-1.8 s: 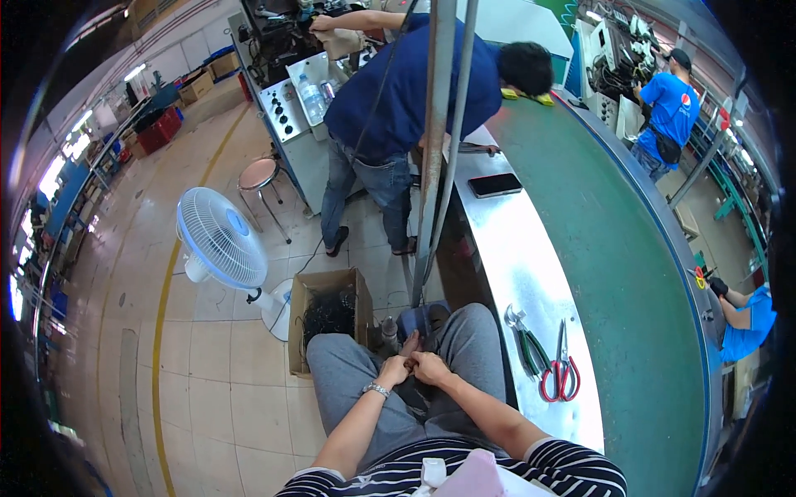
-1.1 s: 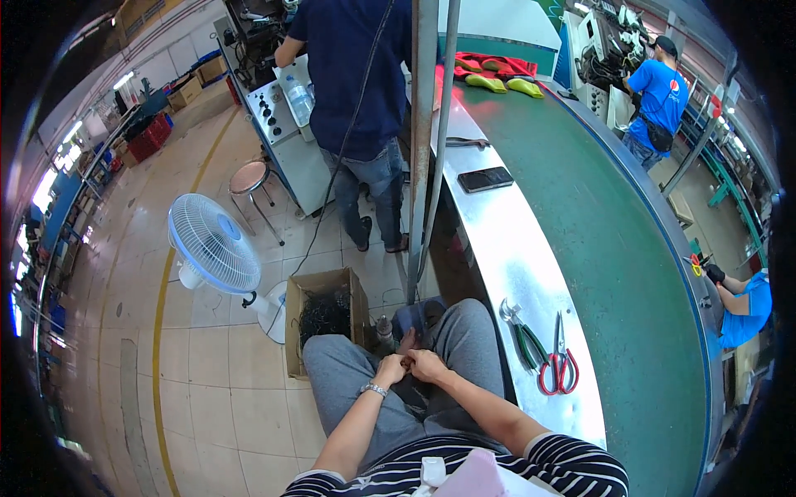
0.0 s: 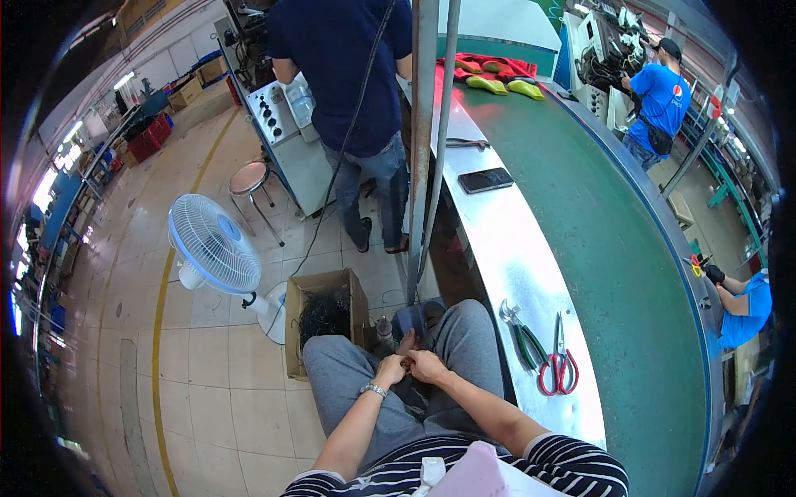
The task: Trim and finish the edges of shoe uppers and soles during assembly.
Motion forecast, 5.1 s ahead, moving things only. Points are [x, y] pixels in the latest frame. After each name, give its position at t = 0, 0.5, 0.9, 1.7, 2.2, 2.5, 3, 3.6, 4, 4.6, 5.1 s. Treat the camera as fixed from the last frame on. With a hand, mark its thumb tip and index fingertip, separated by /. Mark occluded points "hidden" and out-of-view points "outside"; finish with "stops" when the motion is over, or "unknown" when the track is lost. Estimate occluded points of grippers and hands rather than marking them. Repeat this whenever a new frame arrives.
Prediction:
black ankle boot: hidden hidden hidden [527, 147] [527, 147] [527, 147] [527, 147] [527, 147] [527, 147] [535, 154] [571, 202]
left hand: [409, 365]/[409, 363] [409, 365]/[408, 362] [406, 367]/[406, 364] [405, 367]/[406, 365] [391, 359]/[392, 359] [394, 355]/[396, 353] [629, 475]/[627, 479] [365, 349]/[366, 350] [378, 369]/[379, 370] [404, 378]/[404, 378] [470, 332]/[468, 299]
right hand: [412, 364]/[407, 359] [412, 363]/[407, 359] [411, 364]/[408, 361] [410, 365]/[405, 361] [413, 372]/[410, 367] [507, 394]/[507, 388] outside/[650, 487] [687, 310]/[671, 308] [518, 165]/[515, 165] [518, 140]/[525, 142] [584, 157]/[581, 169]

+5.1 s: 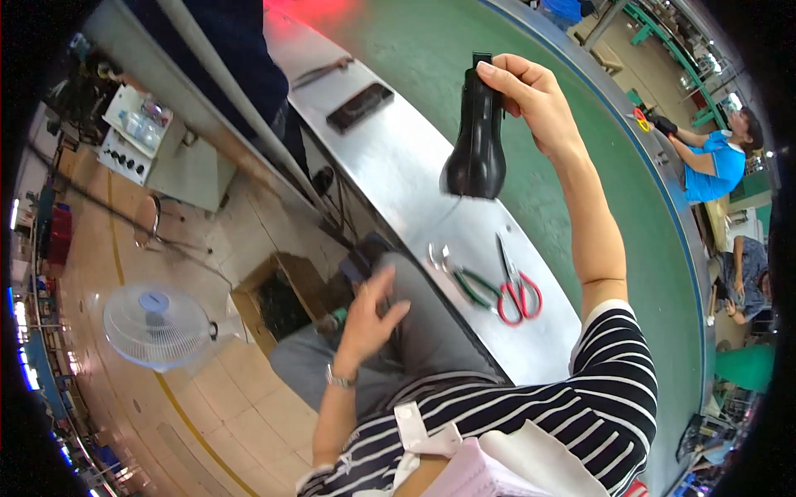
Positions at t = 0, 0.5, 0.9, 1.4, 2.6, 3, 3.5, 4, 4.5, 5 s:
black ankle boot: [476, 139] [382, 314] [320, 380] [350, 359] [348, 367] [347, 367] [352, 364] [346, 364] [346, 365] [335, 373]
green-handled lasting pliers: [460, 276] [460, 276] [454, 258] [357, 333] [335, 330] [298, 323] [318, 323] [340, 309] [449, 254] [449, 254]
red-handled scissors: [515, 288] [515, 288] [515, 288] [515, 288] [515, 288] [515, 288] [515, 288] [515, 288] [515, 288] [477, 318]
left hand: [408, 310]/[391, 271] [412, 374]/[357, 308] [304, 390]/[316, 374] [343, 357]/[335, 340] [313, 328]/[308, 315] [312, 331]/[304, 314] [315, 326]/[307, 308] [316, 334]/[303, 311] [307, 318]/[308, 304] [312, 370]/[291, 334]
right hand: [482, 67]/[481, 84] [426, 237]/[423, 215] [460, 271]/[461, 249] [373, 348]/[357, 312] [369, 341]/[331, 315] [333, 339]/[291, 310] [349, 333]/[312, 304] [367, 331]/[334, 299] [489, 265]/[501, 240] [505, 313]/[500, 304]

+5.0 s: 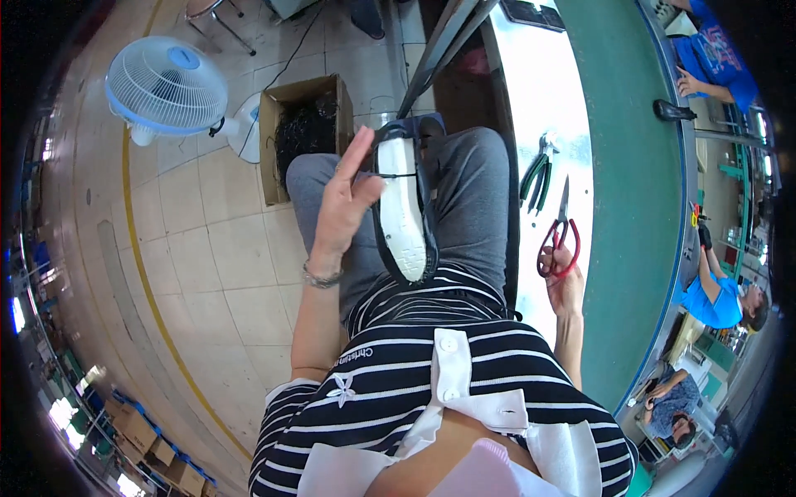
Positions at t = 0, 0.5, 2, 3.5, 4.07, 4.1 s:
black ankle boot: [404, 203] [404, 204] [415, 203] [465, 150] [444, 146] [447, 146]
green-handled lasting pliers: [540, 171] [540, 171] [546, 160] [508, 169] [519, 145] [527, 139]
red-handled scissors: [560, 234] [449, 259] [557, 251] stops
left hand: [384, 184]/[370, 135] [379, 171]/[379, 162] [372, 168]/[362, 131] [465, 177]/[467, 124] [464, 172]/[466, 132] [463, 172]/[464, 131]
right hand: [559, 250]/[553, 240] [470, 269]/[439, 275] [530, 162]/[558, 160] [496, 184]/[503, 144] [515, 151]/[517, 113] [519, 147]/[520, 110]

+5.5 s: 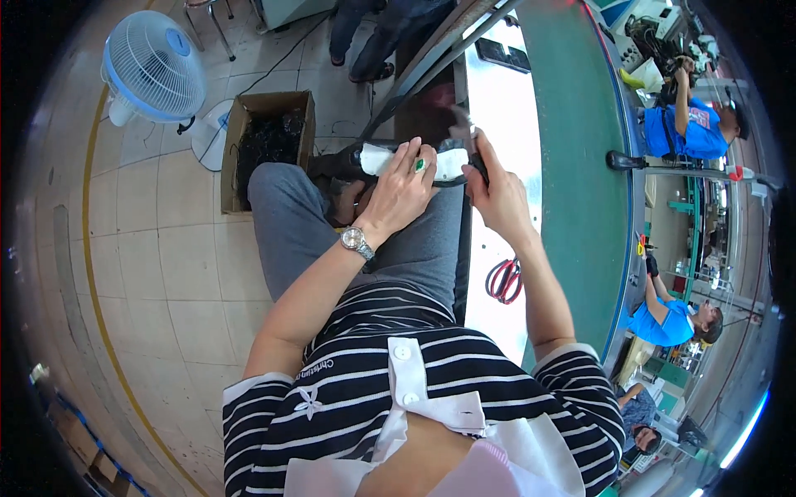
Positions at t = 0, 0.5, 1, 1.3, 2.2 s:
green-handled lasting pliers: [473, 147] [468, 147] [448, 153] [453, 139] [420, 141]
left hand: [431, 188]/[433, 153] [432, 186]/[432, 153] [435, 179]/[432, 146] [408, 174]/[410, 138] [379, 178]/[381, 135]
right hand: [468, 172]/[481, 132] [468, 175]/[476, 136] [459, 183]/[460, 138] [457, 172]/[468, 121] [423, 174]/[429, 125]

